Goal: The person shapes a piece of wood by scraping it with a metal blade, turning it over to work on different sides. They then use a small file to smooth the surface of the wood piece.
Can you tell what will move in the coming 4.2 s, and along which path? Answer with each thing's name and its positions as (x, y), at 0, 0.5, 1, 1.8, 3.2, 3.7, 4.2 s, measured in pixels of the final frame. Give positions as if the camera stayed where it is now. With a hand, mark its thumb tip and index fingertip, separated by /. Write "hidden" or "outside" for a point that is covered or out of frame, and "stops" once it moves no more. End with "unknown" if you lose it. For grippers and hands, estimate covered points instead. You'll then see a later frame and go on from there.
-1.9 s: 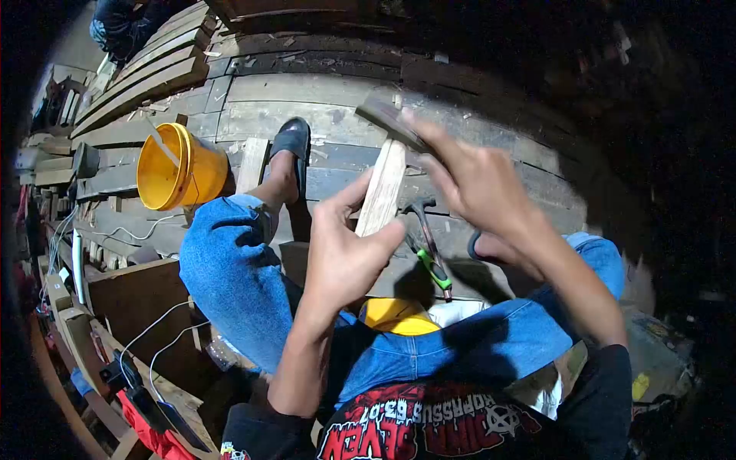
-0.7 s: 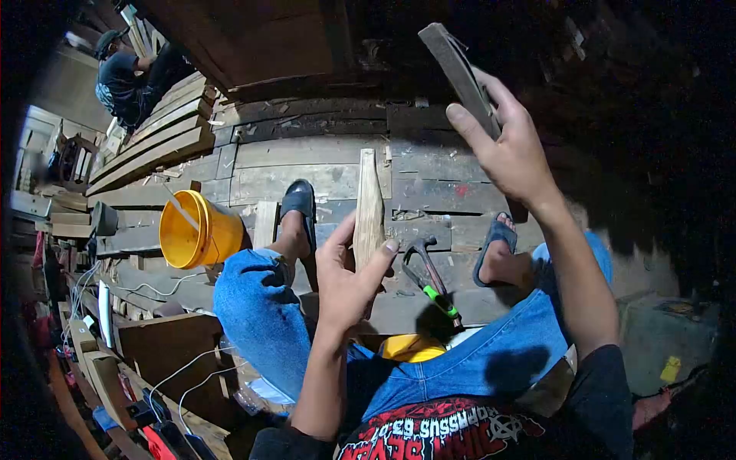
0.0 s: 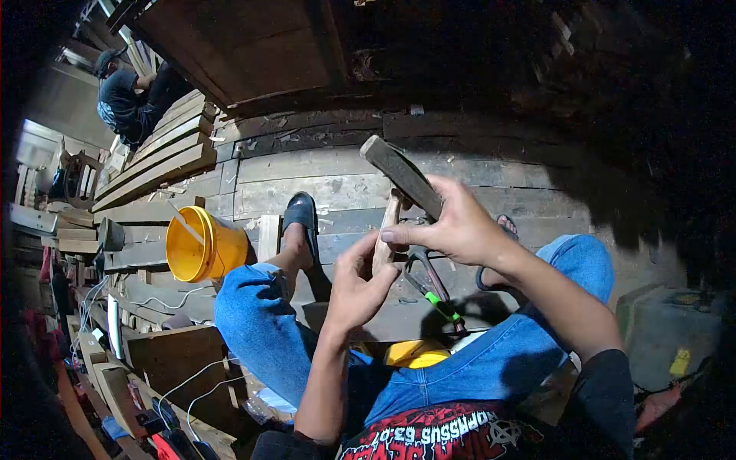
pale tapered wood piece: (388, 235) (390, 226) (373, 235) (389, 213) (364, 240) stops
sandpaper-wrapped filing stick: (437, 207) (433, 190) (429, 199) (442, 187) (417, 236) (413, 234) (416, 228)
left hand: (398, 265)/(397, 236) (397, 244)/(404, 232) (357, 230)/(396, 256) (376, 237)/(393, 244) (352, 233)/(380, 236) (354, 238)/(378, 235) (354, 243)/(369, 228)
right hand: (391, 232)/(396, 203) (398, 184)/(413, 212) (388, 206)/(390, 199) (411, 173)/(412, 174) (397, 201)/(385, 199) (393, 205)/(384, 194) (409, 192)/(391, 196)

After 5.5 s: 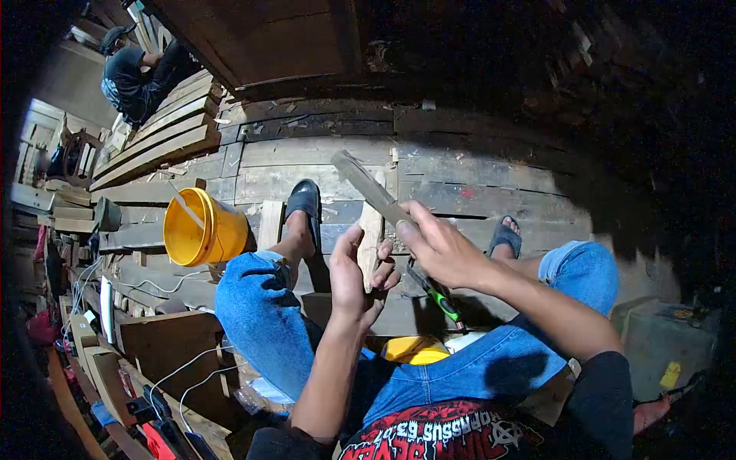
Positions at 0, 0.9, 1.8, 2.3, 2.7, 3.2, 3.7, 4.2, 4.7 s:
pale tapered wood piece: (371, 227) (371, 230) (369, 229) (367, 225) (364, 227) (368, 225) (360, 227) (364, 230) (359, 205)
sandpaper-wrapped filing stick: (408, 225) (412, 219) (407, 231) (401, 237) (406, 212) (407, 208) (407, 194) (402, 212) (518, 91)
left hand: (358, 227)/(379, 228) (361, 226)/(380, 231) (345, 219)/(379, 233) (305, 219)/(373, 225) (312, 218)/(374, 221) (315, 219)/(380, 224) (272, 231)/(371, 226) (278, 230)/(375, 227) (339, 228)/(374, 228)
right hand: (402, 227)/(400, 214) (402, 224)/(411, 201) (396, 241)/(413, 226) (389, 250)/(406, 234) (393, 224)/(411, 212) (396, 227)/(415, 215) (400, 213)/(415, 195) (395, 219)/(410, 203) (501, 85)/(500, 102)

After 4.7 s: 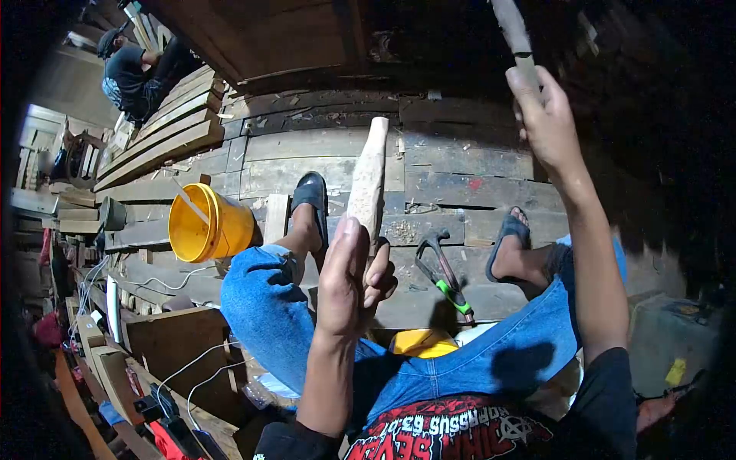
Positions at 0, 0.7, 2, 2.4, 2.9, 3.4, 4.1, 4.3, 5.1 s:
pale tapered wood piece: (367, 195) (431, 207) (407, 231) (387, 230) (384, 234) (385, 235) (370, 231) (368, 236) (355, 221)
sandpaper-wrapped filing stick: (528, 78) (485, 134) (453, 161) (448, 165) (429, 184) (424, 186) (417, 181) (417, 182) (516, 65)
left hand: (347, 219)/(382, 219) (430, 242)/(432, 235) (397, 236)/(422, 232) (373, 235)/(399, 221) (376, 232)/(391, 200) (399, 258)/(393, 213) (386, 265)/(378, 209) (386, 264)/(378, 207) (374, 266)/(358, 203)
right hand: (510, 72)/(510, 90) (455, 158)/(464, 146) (459, 142)/(428, 163) (456, 145)/(423, 175) (430, 179)/(424, 203) (410, 194)/(430, 188) (403, 208)/(422, 193) (405, 213)/(425, 196) (505, 58)/(502, 77)

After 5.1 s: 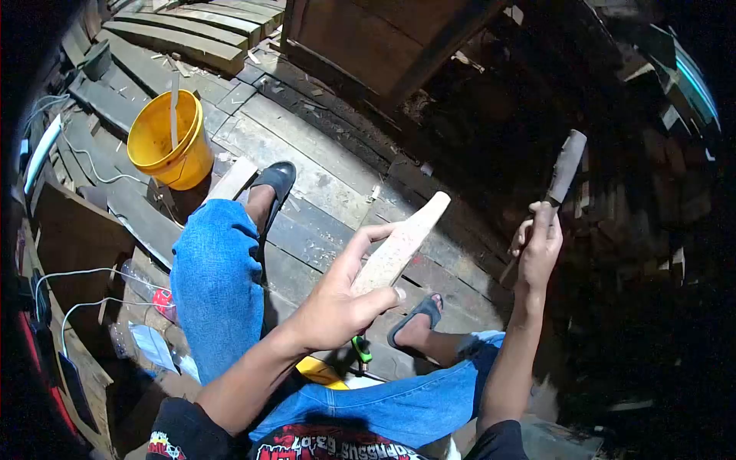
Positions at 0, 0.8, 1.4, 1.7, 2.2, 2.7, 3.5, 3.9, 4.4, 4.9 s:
pale tapered wood piece: (397, 250) (429, 268) (428, 278) (426, 281) (422, 277) (411, 280) (392, 279) (359, 292) (365, 296) (349, 279)
sandpaper-wrapped filing stick: (545, 210) (505, 240) (507, 247) (502, 244) (496, 244) (466, 245) (460, 243) (456, 244) (451, 246) (415, 271)
left hand: (400, 294)/(400, 237) (428, 283)/(431, 253) (433, 314)/(429, 256) (436, 318)/(431, 276) (430, 305)/(424, 287) (425, 302)/(418, 293) (387, 251)/(409, 252) (356, 232)/(354, 274) (338, 218)/(352, 256) (293, 218)/(327, 252)
right hand: (544, 203)/(529, 211) (451, 259)/(477, 221) (462, 252)/(479, 232) (463, 247)/(473, 231) (466, 242)/(465, 233) (444, 247)/(439, 241) (443, 247)/(438, 238) (439, 247)/(434, 238) (433, 250)/(429, 242) (384, 300)/(391, 270)

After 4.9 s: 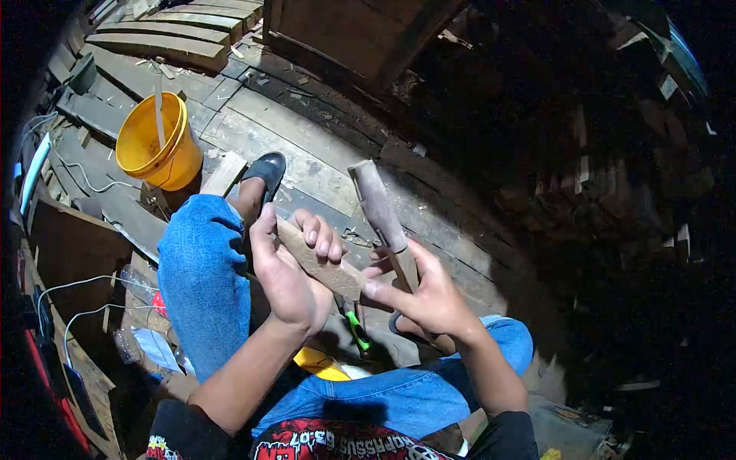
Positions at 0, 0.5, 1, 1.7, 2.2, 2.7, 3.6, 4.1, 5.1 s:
pale tapered wood piece: (328, 267) (378, 246) (401, 247) (397, 260) (382, 269) (390, 271) (372, 251) (369, 258) (364, 230)
sandpaper-wrapped filing stick: (400, 255) (455, 231) (485, 222) (489, 221) (487, 219) (475, 219) (432, 229) (423, 231) (400, 220)
left hand: (265, 207)/(302, 240) (339, 215)/(358, 224) (378, 244)/(388, 237) (356, 243)/(388, 245) (348, 226)/(392, 250) (378, 262)/(400, 251) (361, 252)/(383, 240) (365, 239)/(385, 252) (345, 232)/(374, 251)
right hand: (367, 288)/(375, 255) (416, 263)/(436, 234) (443, 243)/(465, 224) (436, 245)/(466, 228) (431, 249)/(461, 226) (432, 242)/(458, 224) (430, 232)/(431, 217) (413, 242)/(424, 195) (397, 246)/(401, 193)

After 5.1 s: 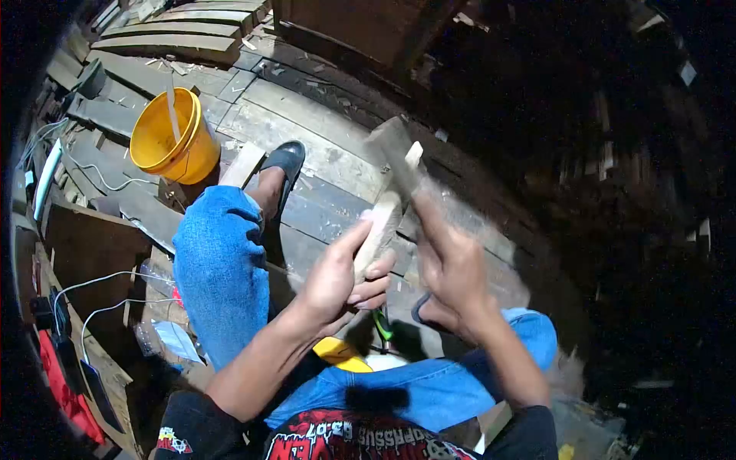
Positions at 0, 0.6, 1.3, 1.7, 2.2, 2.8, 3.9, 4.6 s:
pale tapered wood piece: (384, 219) (381, 219) (373, 213) (375, 220) (384, 215) (375, 203) (380, 226) (376, 208)
sandpaper-wrapped filing stick: (422, 207) (422, 216) (409, 212) (406, 227) (416, 211) (391, 242) (432, 207) (416, 210)
left hand: (364, 221)/(395, 240) (366, 214)/(384, 240) (353, 210)/(374, 240) (357, 213)/(386, 235) (363, 215)/(394, 228) (352, 216)/(369, 243) (369, 219)/(393, 241) (359, 218)/(371, 250)
right hand: (420, 235)/(423, 178) (402, 256)/(407, 201) (404, 243)/(402, 188) (401, 255)/(403, 199) (408, 239)/(407, 186) (398, 260)/(384, 215) (424, 227)/(423, 177) (408, 238)/(406, 185)

